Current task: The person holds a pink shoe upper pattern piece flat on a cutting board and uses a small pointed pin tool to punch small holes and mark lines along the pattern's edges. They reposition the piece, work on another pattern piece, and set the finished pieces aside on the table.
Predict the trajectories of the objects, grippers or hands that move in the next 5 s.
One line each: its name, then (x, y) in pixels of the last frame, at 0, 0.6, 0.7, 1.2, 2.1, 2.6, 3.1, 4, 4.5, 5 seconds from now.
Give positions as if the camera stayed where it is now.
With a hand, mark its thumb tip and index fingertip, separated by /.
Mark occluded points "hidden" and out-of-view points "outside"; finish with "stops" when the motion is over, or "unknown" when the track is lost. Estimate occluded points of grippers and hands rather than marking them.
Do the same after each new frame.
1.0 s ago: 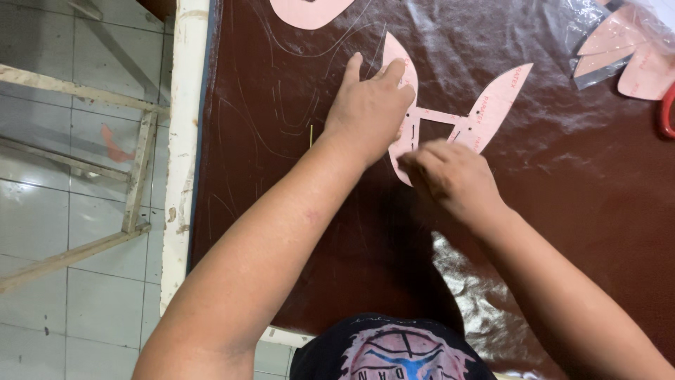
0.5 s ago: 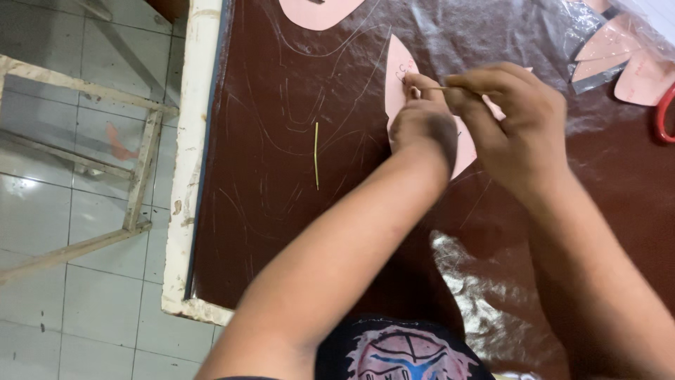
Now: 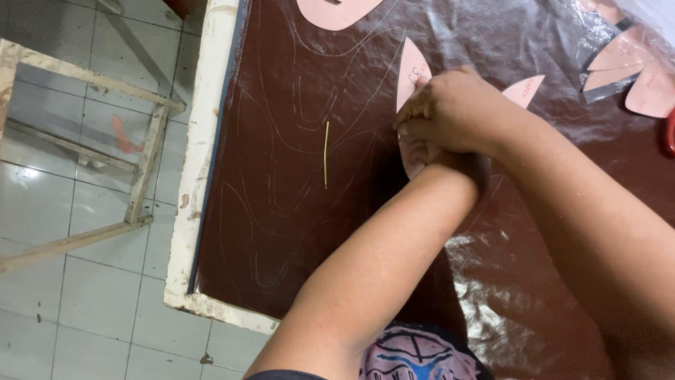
thin pointed marking tool: (470, 98) (483, 103) (485, 104) (493, 135) (472, 171) (455, 173) (460, 170) (431, 166) (448, 132) (436, 128)
left hand: (470, 141)/(455, 115) (424, 133)/(424, 113) (418, 131)/(419, 115) (419, 130)/(418, 110) (418, 129)/(418, 111) (416, 132)/(417, 116) (414, 132)/(414, 115) (406, 130)/(413, 106) (403, 158)/(417, 105) (405, 159)/(419, 97)
right hand: (409, 127)/(403, 122) (482, 59)/(482, 58) (499, 88)/(498, 90) (494, 137)/(497, 131) (469, 170)/(473, 166) (454, 178)/(457, 172) (459, 175)/(463, 169) (437, 175)/(432, 165) (448, 136)/(450, 127) (442, 137)/(445, 129)

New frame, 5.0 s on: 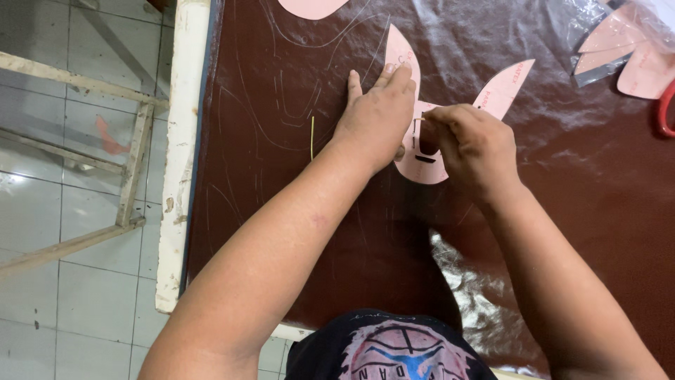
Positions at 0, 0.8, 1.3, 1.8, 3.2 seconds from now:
pink U-shaped shoe pattern piece: (435, 108) (435, 108) (435, 108) (435, 108) (394, 225)
thin pointed marking tool: (425, 118) (441, 88) (521, 89) (494, 107) hidden
left hand: (395, 151)/(407, 86) (398, 149)/(404, 89) (392, 133)/(436, 91) (400, 120)/(445, 113) (415, 278)/(390, 197)
right hand: (431, 126)/(434, 119) (434, 89)/(437, 84) (522, 83)/(520, 82) (508, 106)/(509, 105) (433, 227)/(410, 215)

